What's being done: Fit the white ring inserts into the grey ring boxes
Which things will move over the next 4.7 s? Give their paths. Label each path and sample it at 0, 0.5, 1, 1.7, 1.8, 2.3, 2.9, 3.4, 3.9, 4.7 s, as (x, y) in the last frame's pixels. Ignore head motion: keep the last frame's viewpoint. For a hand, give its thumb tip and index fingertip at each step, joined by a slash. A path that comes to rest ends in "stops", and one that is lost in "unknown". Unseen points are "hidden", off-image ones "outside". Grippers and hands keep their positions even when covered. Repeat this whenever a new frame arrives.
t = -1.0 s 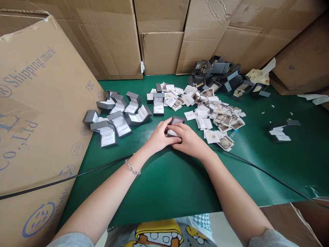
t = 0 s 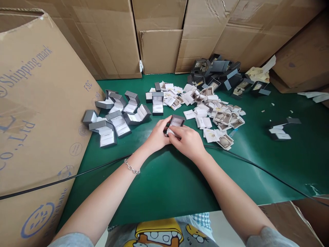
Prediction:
left hand: (175, 137)/(172, 116) (180, 137)/(172, 116) (179, 137)/(172, 116) (178, 141)/(173, 116) (178, 139)/(173, 116) (177, 130)/(168, 115) (174, 124)/(168, 116) (164, 118)/(167, 115) (167, 120)/(168, 116) (168, 121)/(169, 119)
right hand: (172, 133)/(170, 136) (178, 131)/(181, 110) (178, 130)/(170, 122) (174, 131)/(172, 140) (173, 132)/(173, 141) (167, 140)/(166, 123) (173, 134)/(168, 128) (172, 136)/(167, 131) stops

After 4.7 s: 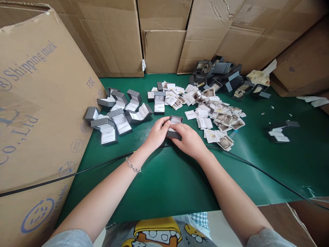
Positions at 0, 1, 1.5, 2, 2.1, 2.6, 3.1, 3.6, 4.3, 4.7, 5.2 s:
left hand: (169, 120)/(170, 118) (179, 130)/(172, 117) (180, 132)/(173, 118) (178, 133)/(168, 112) (177, 133)/(168, 111) (175, 134)/(171, 112) (173, 133)/(178, 117) (174, 134)/(183, 123) (176, 135)/(185, 125) (177, 136)/(185, 126) (176, 135)/(183, 126)
right hand: (173, 137)/(168, 129) (174, 136)/(169, 130) (175, 137)/(171, 134) (177, 138)/(166, 128) (182, 135)/(171, 125) (174, 129)/(176, 128) (173, 128)/(172, 127) (174, 125)/(173, 125) (178, 123)/(176, 127) stops

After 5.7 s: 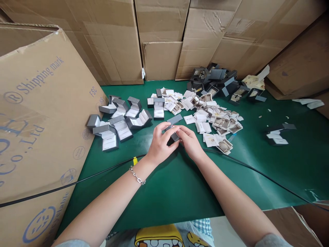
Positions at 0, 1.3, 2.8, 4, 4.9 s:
right hand: (176, 129)/(170, 129) (175, 129)/(169, 126) (171, 135)/(166, 129) (176, 135)/(171, 125) (181, 134)/(173, 125)

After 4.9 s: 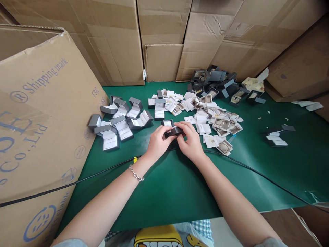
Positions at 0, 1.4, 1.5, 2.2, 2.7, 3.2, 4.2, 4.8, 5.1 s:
grey ring box with white lining: (172, 130) (131, 144) stops
grey ring box shell: hidden hidden hidden (198, 92) (185, 103) (162, 121) (165, 123) stops
white ring insert: hidden hidden hidden hidden hidden hidden hidden (201, 117) (191, 118)
left hand: (174, 136)/(173, 131) (184, 152)/(183, 149) (180, 145)/(178, 145) (167, 137)/(166, 140) (157, 123)/(158, 117) (161, 125)/(155, 118) (167, 127)/(158, 116) (168, 128)/(160, 123) (169, 128)/(167, 127)
right hand: (181, 135)/(174, 125) (179, 133)/(174, 125) (187, 127)/(183, 120) (198, 90)/(200, 96) (175, 117)/(171, 119) (195, 118)/(192, 120) (203, 121)/(203, 116) (211, 114)/(205, 113) (197, 115)/(198, 113)

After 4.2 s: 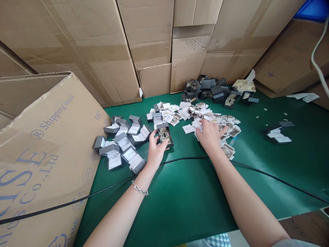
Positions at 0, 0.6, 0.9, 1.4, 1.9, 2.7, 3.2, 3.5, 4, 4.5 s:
grey ring box shell: (164, 136) (166, 136) (167, 137) (167, 138) (169, 137) (168, 141) (170, 141) (171, 142) (169, 140) (167, 140)
white ring insert: hidden (198, 125) (188, 128) (173, 137) (170, 139) (168, 144) (169, 141) (170, 142) (168, 140) (166, 139)
left hand: (166, 139)/(157, 130) (168, 140)/(160, 136) (169, 140)/(167, 138) (172, 142)/(166, 139) (175, 144)/(163, 143) (167, 143)/(159, 142) (168, 144)/(161, 142) (169, 145)/(162, 142) (167, 142)/(161, 138) (169, 142)/(164, 135)
right hand: (200, 128)/(200, 123) (207, 122)/(201, 121) (193, 124)/(194, 122) (177, 134)/(179, 130) (175, 137)/(174, 137) (171, 141)/(168, 142) (170, 141)/(173, 135) (170, 143)/(169, 138) (170, 141)/(173, 139) (171, 140)/(170, 139)

